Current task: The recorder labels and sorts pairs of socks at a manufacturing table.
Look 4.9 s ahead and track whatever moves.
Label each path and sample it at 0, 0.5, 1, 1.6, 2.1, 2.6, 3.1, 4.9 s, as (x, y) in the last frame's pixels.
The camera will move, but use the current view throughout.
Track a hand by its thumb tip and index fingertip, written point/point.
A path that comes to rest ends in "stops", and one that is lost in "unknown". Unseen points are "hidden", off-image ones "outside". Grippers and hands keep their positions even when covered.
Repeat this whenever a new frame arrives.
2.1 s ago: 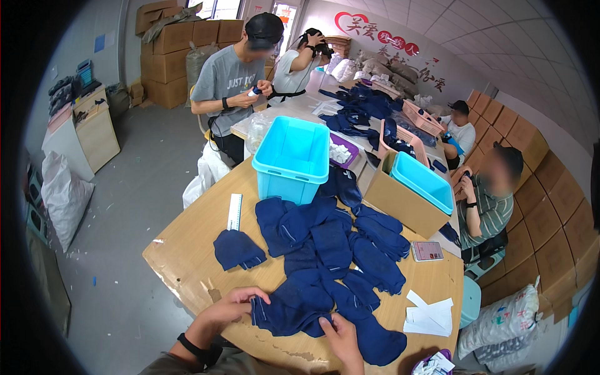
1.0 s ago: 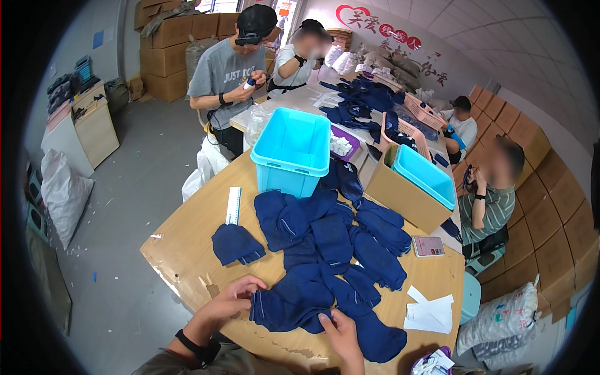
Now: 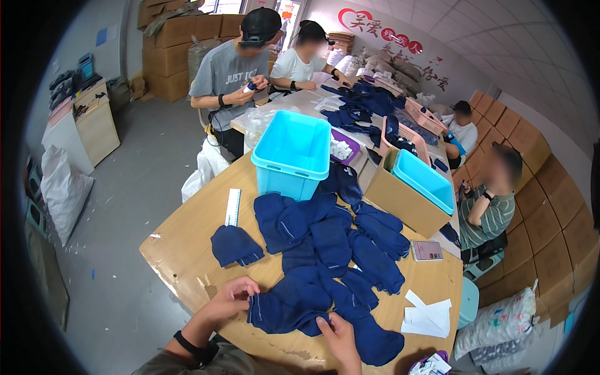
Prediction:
left hand: (254, 307)/(258, 293) (252, 306)/(254, 297) (251, 301)/(250, 299) (253, 304)/(253, 302) (253, 301)/(252, 298) (254, 300)/(252, 298) (254, 298)/(252, 296) outside

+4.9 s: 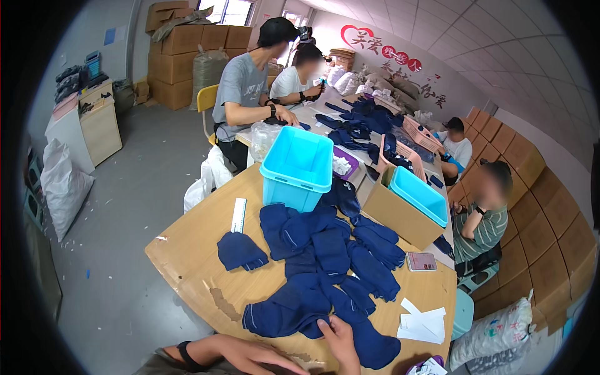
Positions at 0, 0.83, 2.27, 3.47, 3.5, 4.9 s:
left hand: outside (278, 371)/(299, 369) (274, 368)/(296, 368) (272, 370)/(276, 372) stops

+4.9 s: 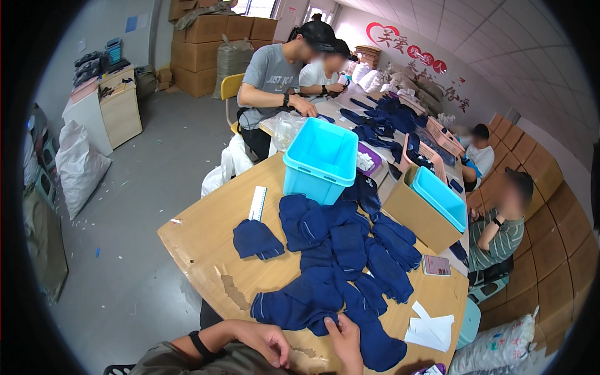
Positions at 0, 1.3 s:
right hand: (327, 320)/(328, 325) (324, 318)/(329, 312)

